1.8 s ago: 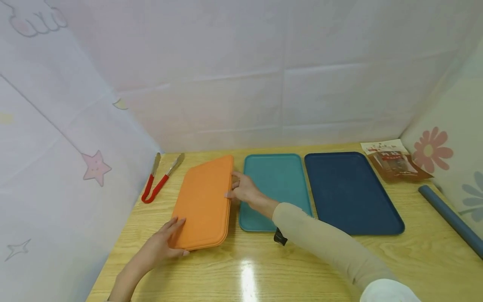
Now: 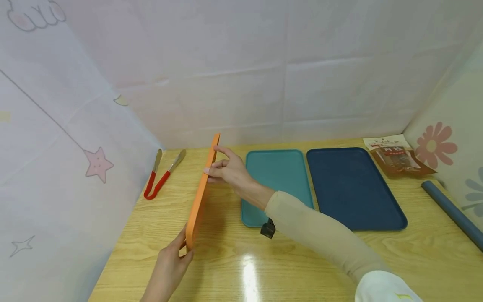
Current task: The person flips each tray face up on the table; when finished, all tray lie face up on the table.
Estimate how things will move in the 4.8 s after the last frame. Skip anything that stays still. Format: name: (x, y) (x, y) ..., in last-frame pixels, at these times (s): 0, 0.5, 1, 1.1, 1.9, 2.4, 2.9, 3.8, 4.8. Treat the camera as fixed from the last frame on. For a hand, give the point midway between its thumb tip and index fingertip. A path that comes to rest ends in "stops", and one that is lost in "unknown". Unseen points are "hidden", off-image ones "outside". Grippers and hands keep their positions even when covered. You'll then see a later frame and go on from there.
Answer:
orange plastic tray: (203, 191) (202, 194) (199, 196) (196, 196) (188, 197) (185, 201) (188, 199) (199, 207) hidden
left hand: (186, 237) (184, 231) (176, 227) (174, 226) (146, 220) (133, 220) (130, 210) (161, 192) unknown
right hand: (202, 158) (198, 157) (194, 159) (196, 163) (213, 199) (218, 198) (223, 195) (231, 193) unknown

